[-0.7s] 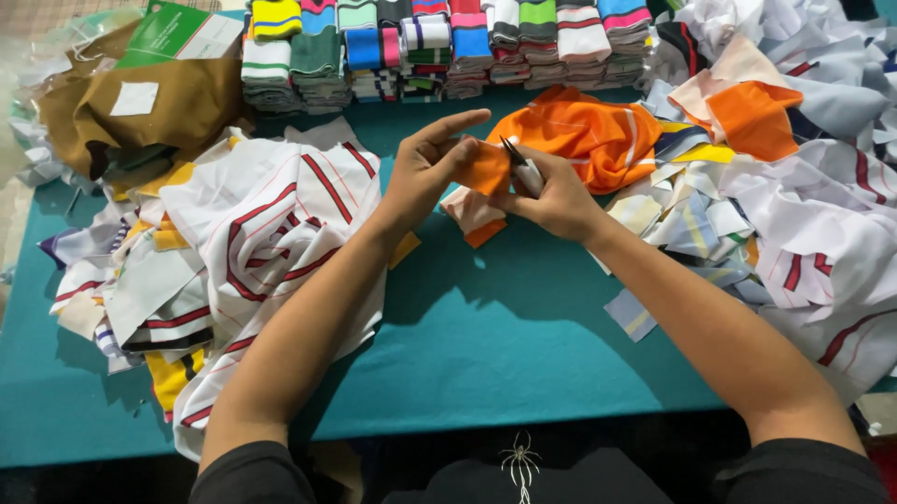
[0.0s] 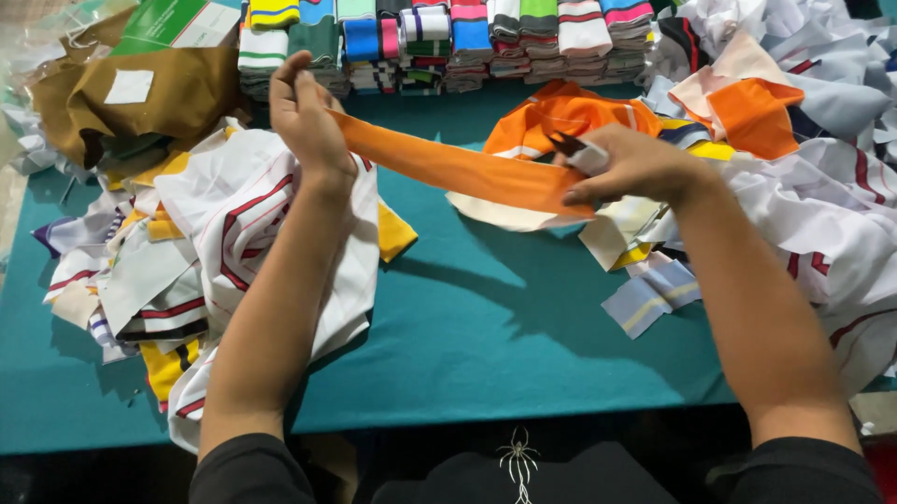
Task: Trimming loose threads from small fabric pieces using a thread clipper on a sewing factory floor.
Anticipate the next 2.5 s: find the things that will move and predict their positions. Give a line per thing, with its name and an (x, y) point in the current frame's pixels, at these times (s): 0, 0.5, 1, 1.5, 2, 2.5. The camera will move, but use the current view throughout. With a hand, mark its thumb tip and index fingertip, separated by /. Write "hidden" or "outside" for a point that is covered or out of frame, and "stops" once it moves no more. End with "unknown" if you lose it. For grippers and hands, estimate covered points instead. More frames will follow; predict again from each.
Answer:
white thread clipper with black blades: (579, 153) (563, 166) (597, 114) (611, 104) (645, 91) (695, 81)
orange and cream fabric strip: (469, 175) (512, 191) (536, 127) (494, 151) (564, 112) (741, 56)
orange cloth with white stripes: (568, 118) (568, 118) (568, 118) (568, 118) (568, 118) (583, 138)
left hand: (305, 75)/(310, 56) (491, 166)/(502, 136) (506, 211)/(522, 195) (498, 174)/(511, 168) (495, 179)/(496, 146) (454, 128)/(463, 129)
right hand: (560, 203)/(575, 194) (549, 202)/(551, 200) (557, 135)/(570, 71) (568, 109)/(572, 104) (596, 90)/(603, 91) (656, 54)/(689, 37)

